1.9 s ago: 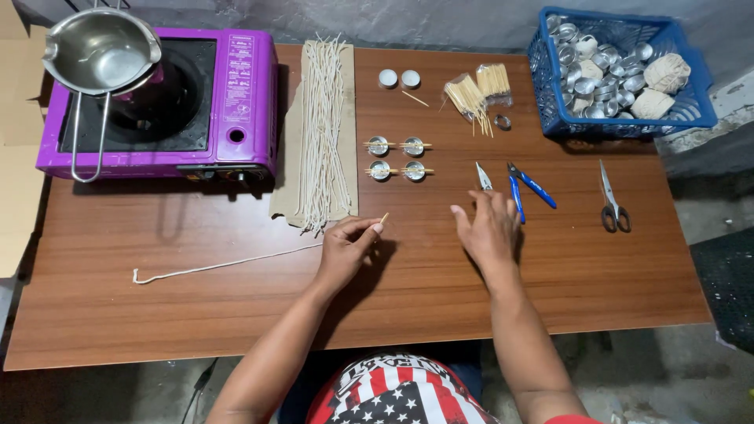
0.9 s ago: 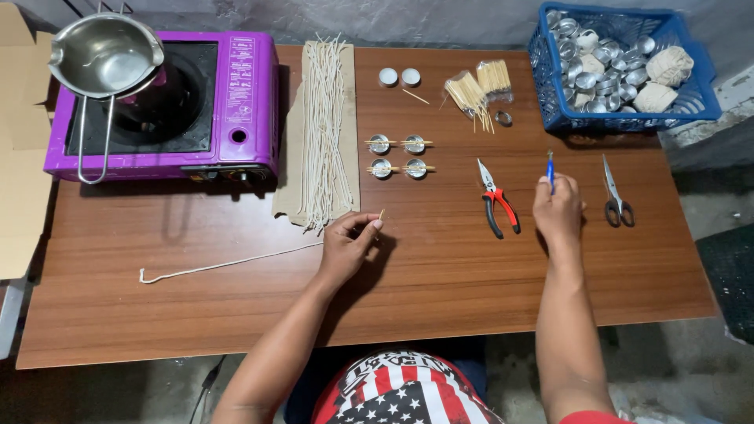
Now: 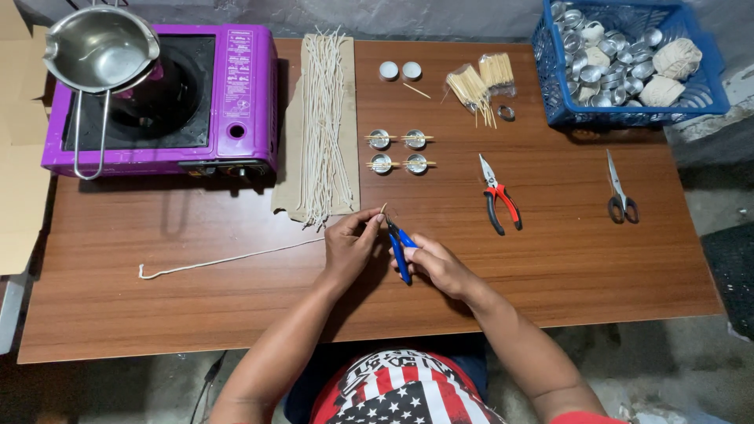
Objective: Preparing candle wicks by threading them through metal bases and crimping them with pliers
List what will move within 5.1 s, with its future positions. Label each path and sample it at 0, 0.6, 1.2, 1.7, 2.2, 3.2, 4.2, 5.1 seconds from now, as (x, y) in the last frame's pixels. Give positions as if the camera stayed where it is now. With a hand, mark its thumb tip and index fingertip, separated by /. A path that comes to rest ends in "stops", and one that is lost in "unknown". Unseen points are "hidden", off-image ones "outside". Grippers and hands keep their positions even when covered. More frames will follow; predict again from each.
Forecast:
blue-handled flush cutters: (399, 244) (401, 242) (403, 242) (465, 209) (544, 182) stops
wooden toothpick wick holder: (382, 212) (382, 212) (385, 212) (383, 211) (385, 211) (397, 223) (392, 228) (393, 230)
left hand: (380, 217)/(381, 210) (378, 219)/(378, 211) (384, 217)/(384, 211) (380, 217)/(381, 209) (381, 215)/(384, 209) (388, 231)/(389, 223) (379, 241)/(386, 228) (385, 237)/(384, 229)
right hand: (406, 250)/(405, 258) (399, 246)/(398, 258) (402, 244)/(401, 265) (465, 217)/(456, 232) (533, 194)/(556, 181) (406, 224)/(402, 225) (398, 230)/(392, 227) (399, 232)/(393, 230)

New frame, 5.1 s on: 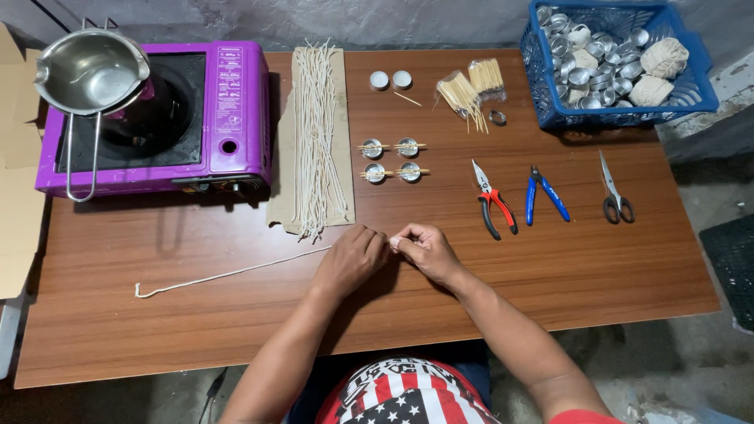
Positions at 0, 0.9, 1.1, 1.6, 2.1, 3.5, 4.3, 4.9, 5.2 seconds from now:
red and black needle-nose pliers: (490, 196) (490, 196) (490, 196) (494, 195) (420, 253) (407, 266) (410, 270) (412, 268) (414, 264)
wooden toothpick wick holder: (389, 241) (393, 234) (393, 233) (385, 228) (376, 220) (387, 229) (389, 234) stops
left hand: (382, 249)/(380, 241) (384, 240)/(387, 237) (377, 238)/(380, 236) (377, 232)/(377, 235) (371, 224)/(370, 231) (381, 232)/(381, 236) (386, 238)/(387, 241) (383, 237)/(384, 241) (380, 239)/(381, 242)
right hand: (395, 243)/(389, 241) (403, 236)/(399, 234) (406, 234)/(401, 227) (489, 203)/(504, 208) (423, 254)/(422, 269) (412, 276)/(415, 288) (410, 280)/(423, 290) (413, 283)/(422, 285) (417, 298)/(427, 282)

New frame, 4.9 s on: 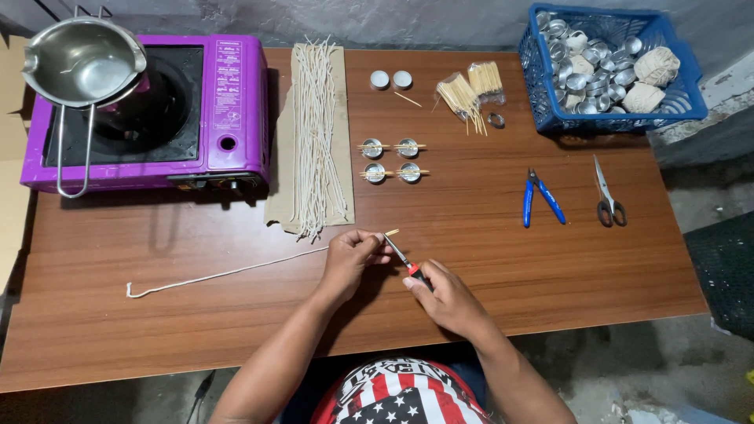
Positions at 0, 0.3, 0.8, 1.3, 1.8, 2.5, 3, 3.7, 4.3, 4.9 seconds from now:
red and black needle-nose pliers: (413, 270) (416, 266) (418, 267) (417, 267) (418, 265) (504, 185) stops
wooden toothpick wick holder: (388, 234) (387, 239) (386, 251) (387, 251) (383, 247) (380, 225) (380, 226) (382, 237) (395, 226) (397, 229)
left hand: (383, 238)/(383, 242) (380, 240)/(381, 243) (380, 252)/(384, 253) (379, 253)/(382, 253) (376, 247)/(381, 248) (375, 232)/(378, 231) (373, 232)/(376, 230) (383, 240)/(383, 238) (342, 243)/(342, 237) (371, 244)/(367, 239)
right hand: (413, 285)/(422, 287) (417, 299)/(427, 284) (420, 294)/(427, 280) (418, 290)/(423, 280) (416, 294)/(426, 278) (492, 195)/(516, 179) (490, 193)/(508, 187) (391, 240)/(382, 235) (403, 234)/(400, 229) (406, 236)/(400, 228)

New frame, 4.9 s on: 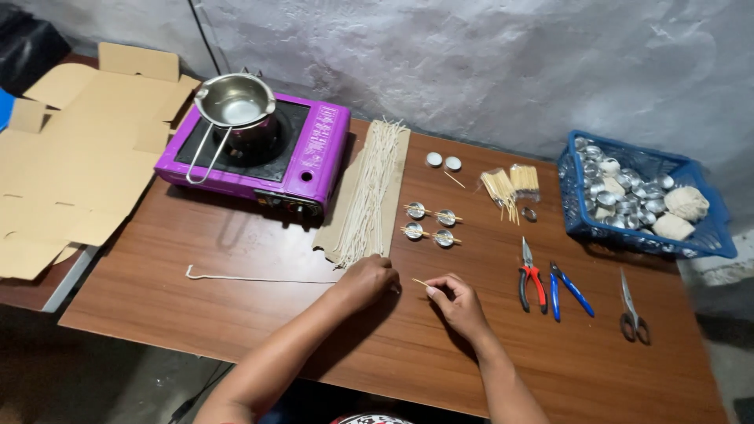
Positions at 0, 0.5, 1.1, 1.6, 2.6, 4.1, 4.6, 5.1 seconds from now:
wooden toothpick wick holder: (423, 284) (426, 282) (424, 286) (425, 290) (421, 300) (415, 302) stops
short piece of white wick: (401, 285) (407, 284) (415, 278) (418, 285) (417, 297) stops
left hand: (396, 292)/(394, 286) (407, 284)/(404, 279) (412, 283)/(405, 269) (412, 286)/(402, 275) (412, 302)/(399, 285) stops
right hand: (430, 292)/(426, 283) (431, 292)/(428, 284) (432, 292)/(430, 291) (432, 293)/(432, 292) (429, 303)/(428, 301) stops

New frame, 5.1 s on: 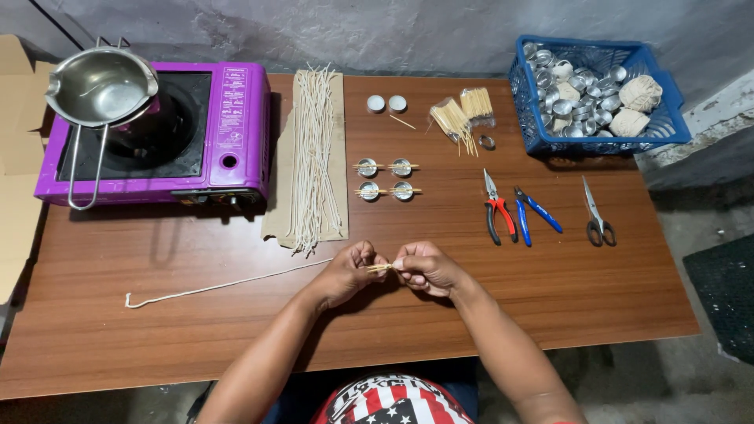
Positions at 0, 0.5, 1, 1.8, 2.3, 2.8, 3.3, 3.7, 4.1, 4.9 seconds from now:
wooden toothpick wick holder: (381, 267) (390, 256) stops
short piece of white wick: (382, 269) (388, 258) stops
aluminium tealight cup: hidden hidden hidden hidden hidden hidden hidden hidden (573, 79) (453, 169)
left hand: (384, 274)/(365, 255) (380, 256)/(378, 263) stops
right hand: (396, 264)/(399, 266) (402, 260)/(402, 258) (403, 252)/(404, 252) (411, 246)/(410, 245) (544, 137)/(543, 135) (559, 77)/(561, 74) (534, 75)/(541, 76) (537, 76)/(548, 79) (553, 80)/(568, 63) (449, 183)/(457, 159)

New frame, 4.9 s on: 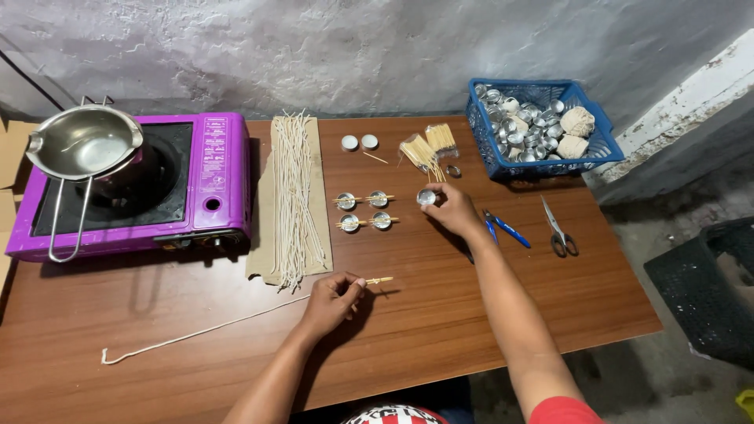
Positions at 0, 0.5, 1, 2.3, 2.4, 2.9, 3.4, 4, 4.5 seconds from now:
wooden toothpick wick holder: (377, 280) (378, 281) (378, 281) (410, 209) (413, 202) stops
short piece of white wick: (377, 281) (377, 282) (376, 283) (408, 210) (409, 202) stops
aluminium tealight cup: (426, 198) (407, 200) stops
right hand: (424, 211)/(429, 188) (405, 210)/(411, 190) (407, 212)/(413, 189) (425, 209)/(424, 208) (427, 201)/(425, 200) (424, 196)/(422, 197) (423, 196)/(422, 197) (417, 209)/(422, 188) (410, 207)/(412, 189)

